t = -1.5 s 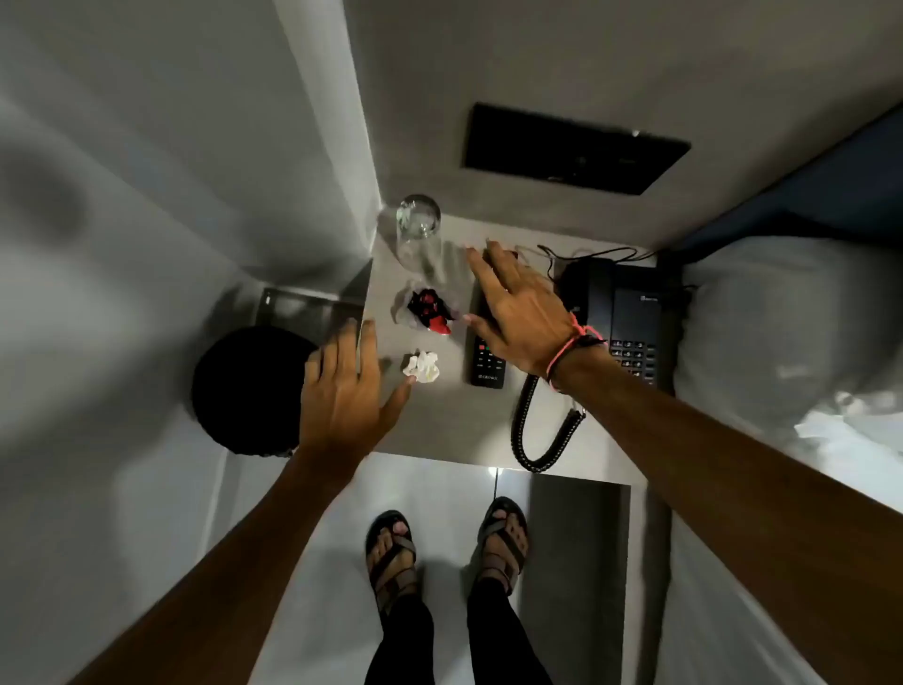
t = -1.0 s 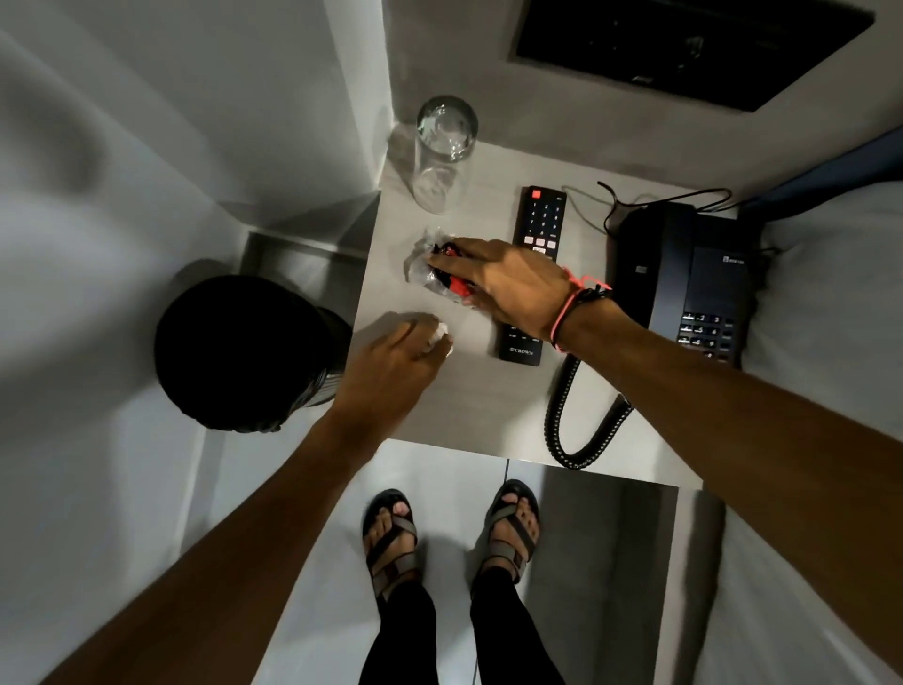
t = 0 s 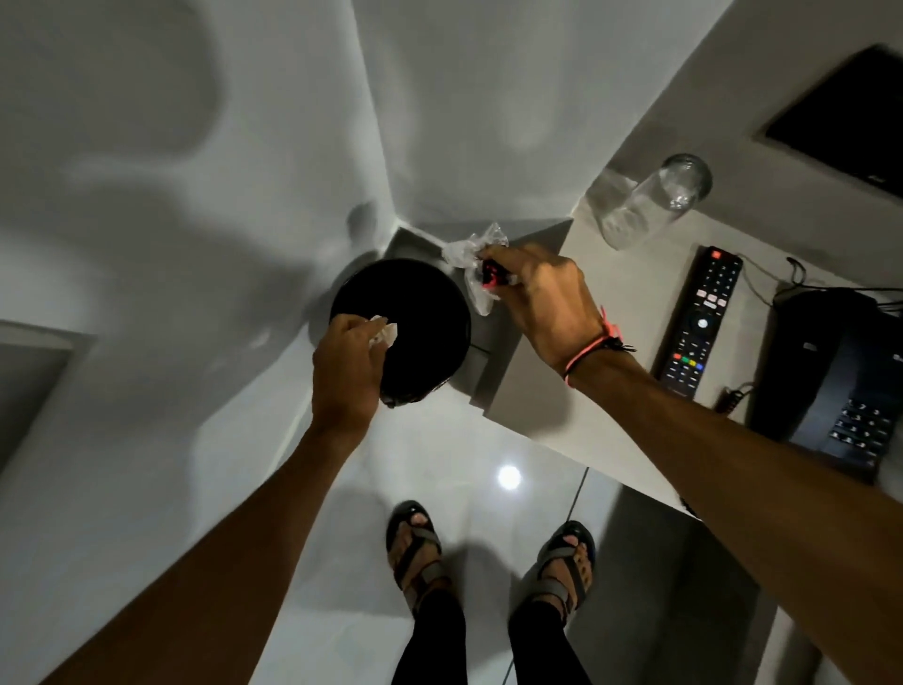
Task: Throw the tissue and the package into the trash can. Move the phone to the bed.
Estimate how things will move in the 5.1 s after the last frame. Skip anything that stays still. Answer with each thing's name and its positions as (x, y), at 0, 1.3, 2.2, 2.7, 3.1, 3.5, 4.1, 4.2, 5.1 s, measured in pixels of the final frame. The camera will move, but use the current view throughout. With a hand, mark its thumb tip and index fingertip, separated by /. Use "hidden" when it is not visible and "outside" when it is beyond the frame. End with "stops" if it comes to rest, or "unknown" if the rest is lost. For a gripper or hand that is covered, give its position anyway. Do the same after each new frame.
black corded desk phone: (835, 381) (835, 381) (835, 381) (794, 376) (777, 380) (828, 391) outside outside outside
left hand: (382, 325)/(380, 321) (353, 354)/(321, 297) (763, 340)/(749, 249) (887, 363)/(809, 355) (843, 366)/(799, 356) outside outside outside outside
right hand: (491, 285)/(480, 255) (427, 328)/(451, 259) (862, 328)/outside outside outside outside outside outside outside

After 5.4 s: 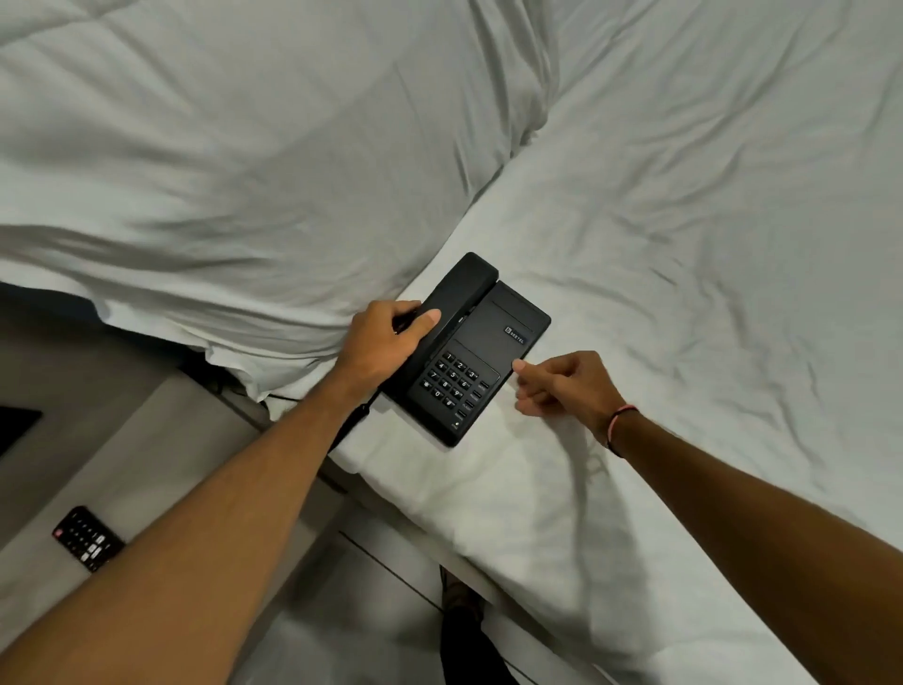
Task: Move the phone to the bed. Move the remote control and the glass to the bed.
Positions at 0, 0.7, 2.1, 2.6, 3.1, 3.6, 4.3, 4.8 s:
black remote control: (93, 542) (93, 542) (97, 579) (83, 563) (286, 502) (642, 492) (653, 457) (656, 461)
clear drinking glass: outside outside outside outside outside (481, 432) (572, 399) (589, 413)
left hand: (438, 314)/(426, 306) (9, 559)/outside outside outside outside (488, 430)/(432, 386) (576, 427)/(549, 376) (600, 438)/(558, 391)
right hand: (514, 365)/(521, 389) (194, 461)/(223, 330) (92, 595)/(119, 544) (86, 574)/(120, 516) (268, 501)/(323, 455) (595, 469)/(648, 464) (608, 444)/(670, 437) (607, 442)/(673, 442)

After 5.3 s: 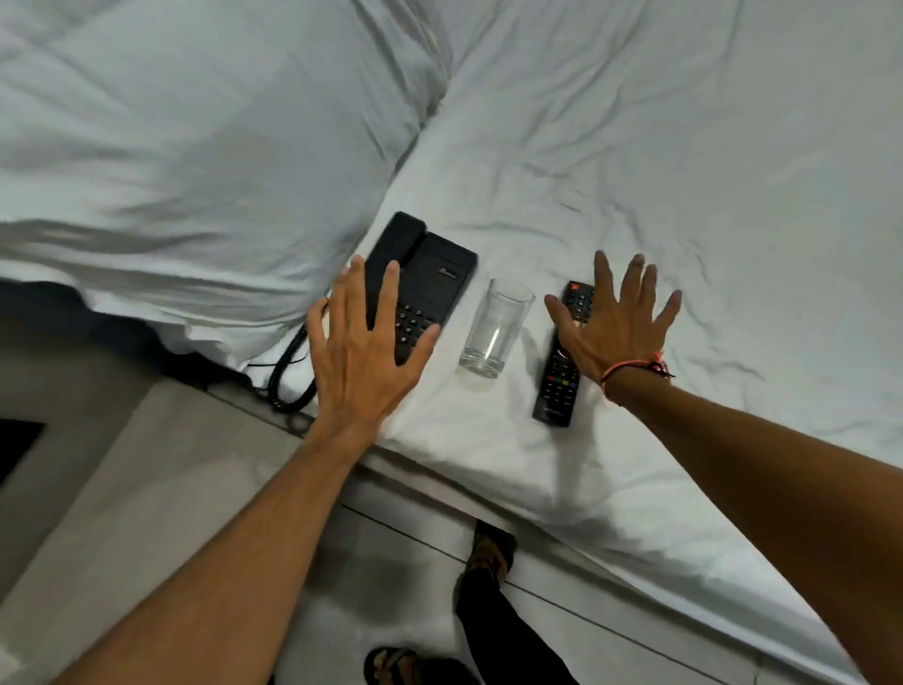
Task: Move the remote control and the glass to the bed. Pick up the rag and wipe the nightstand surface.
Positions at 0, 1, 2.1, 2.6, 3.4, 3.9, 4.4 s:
green rag: hidden hidden hidden outside outside (186, 558) (240, 493)
left hand: (426, 323)/(385, 267) outside unknown
right hand: (554, 297)/(606, 254) outside outside outside outside (210, 523)/(215, 507) (267, 468)/(265, 442)

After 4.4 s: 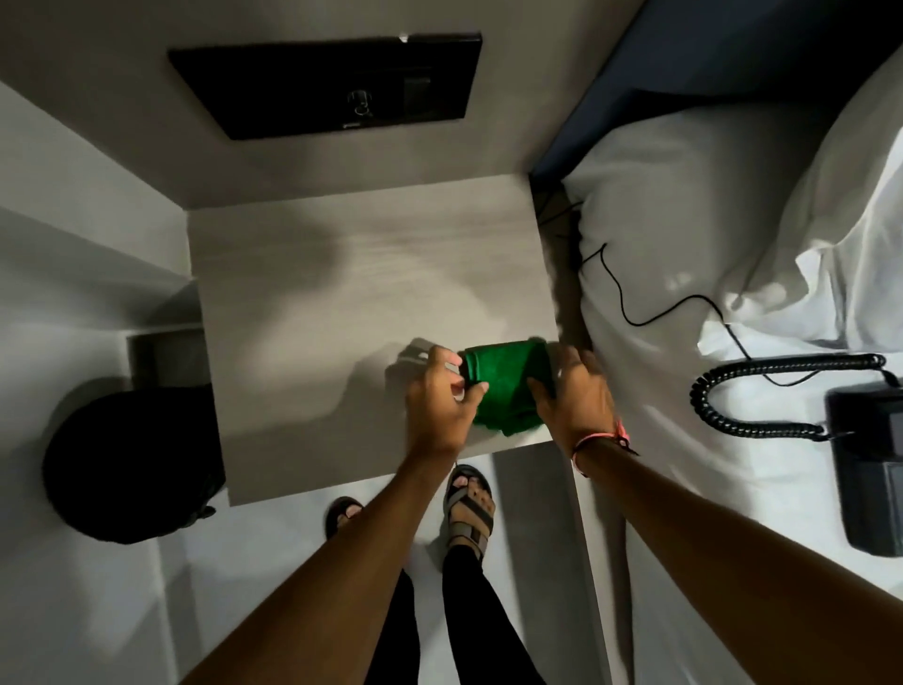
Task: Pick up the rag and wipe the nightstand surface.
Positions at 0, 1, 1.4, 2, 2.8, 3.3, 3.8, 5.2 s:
green rag: (506, 384) (486, 393) (329, 408) (490, 340) (332, 319) (482, 264) (487, 225) (492, 205)
left hand: (485, 386)/(462, 368) (270, 432)/(243, 392) (270, 423)/(243, 381) (279, 380)/(250, 336) (285, 330)/(263, 287) (286, 320)/(261, 275) (282, 309)/(258, 266) (280, 309)/(259, 266)
right hand: (534, 382)/(548, 352) (472, 380)/(500, 334) (309, 408)/(330, 354) (479, 327)/(504, 284) (316, 311)/(344, 259) (470, 249)/(513, 209) (470, 209)/(528, 178) (480, 198)/(521, 187)

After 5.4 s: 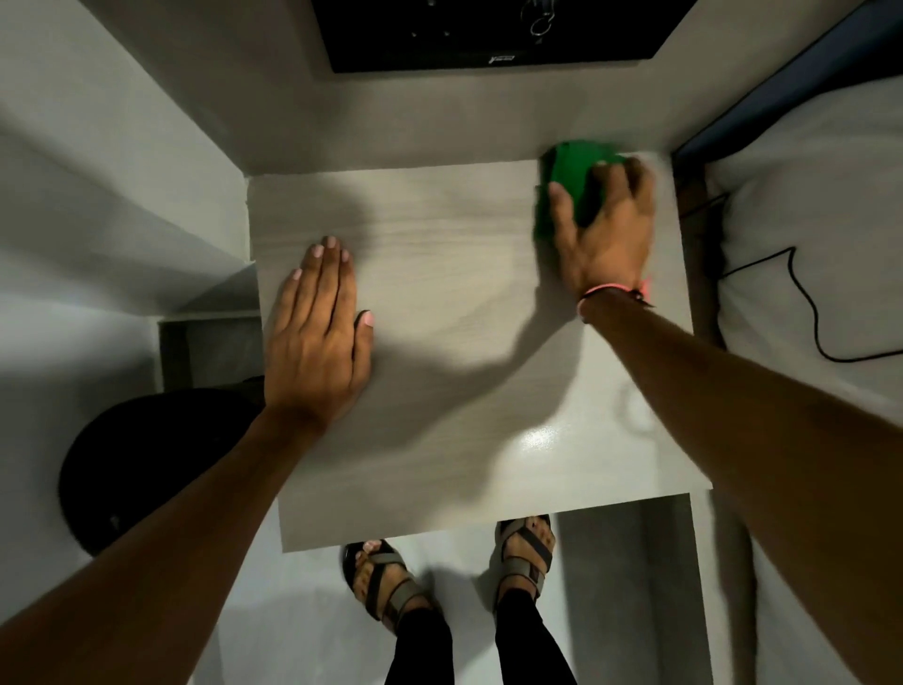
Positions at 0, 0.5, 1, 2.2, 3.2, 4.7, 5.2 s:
green rag: (583, 188) (455, 210) (450, 204) (315, 291) (362, 387) (381, 473) (371, 500)
left hand: (361, 311)/(337, 253) (468, 229)/(452, 184) (502, 230)/(486, 176) (351, 313)/(340, 255) (419, 411)/(406, 355) (422, 494)/(403, 431) (375, 508)/(347, 441)
right hand: (562, 185)/(597, 176) (571, 233)/(592, 191) (550, 251)/(576, 190) (549, 251)/(575, 188) (521, 262)/(563, 207) (522, 297)/(556, 238) (426, 469)/(426, 419)

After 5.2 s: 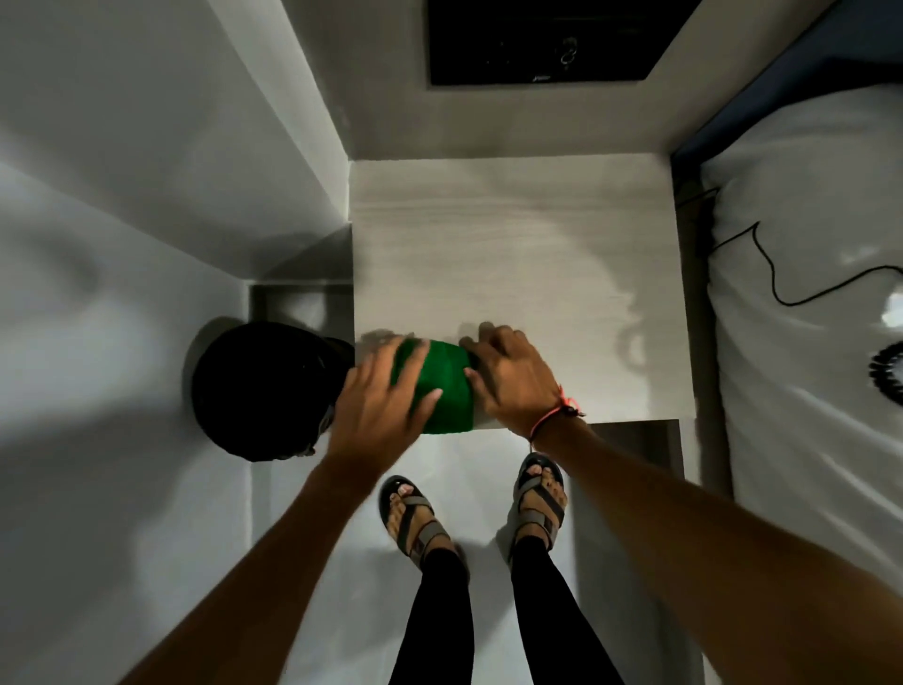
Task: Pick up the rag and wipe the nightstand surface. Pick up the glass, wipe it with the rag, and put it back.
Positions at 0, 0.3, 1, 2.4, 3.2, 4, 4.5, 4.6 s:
clear drinking glass: hidden hidden hidden outside outside outside (627, 227) (587, 226)
green rag: (430, 386) (435, 383) (466, 383) outside outside outside (614, 139) (572, 157)
left hand: (434, 388)/(414, 345) (459, 405)/(461, 345) (471, 406)/(483, 361) outside outside unknown
right hand: (469, 373)/(470, 342) (507, 372)/(506, 334) (570, 378)/(584, 324) outside outside outside (652, 203)/(600, 211) (611, 201)/(554, 216)

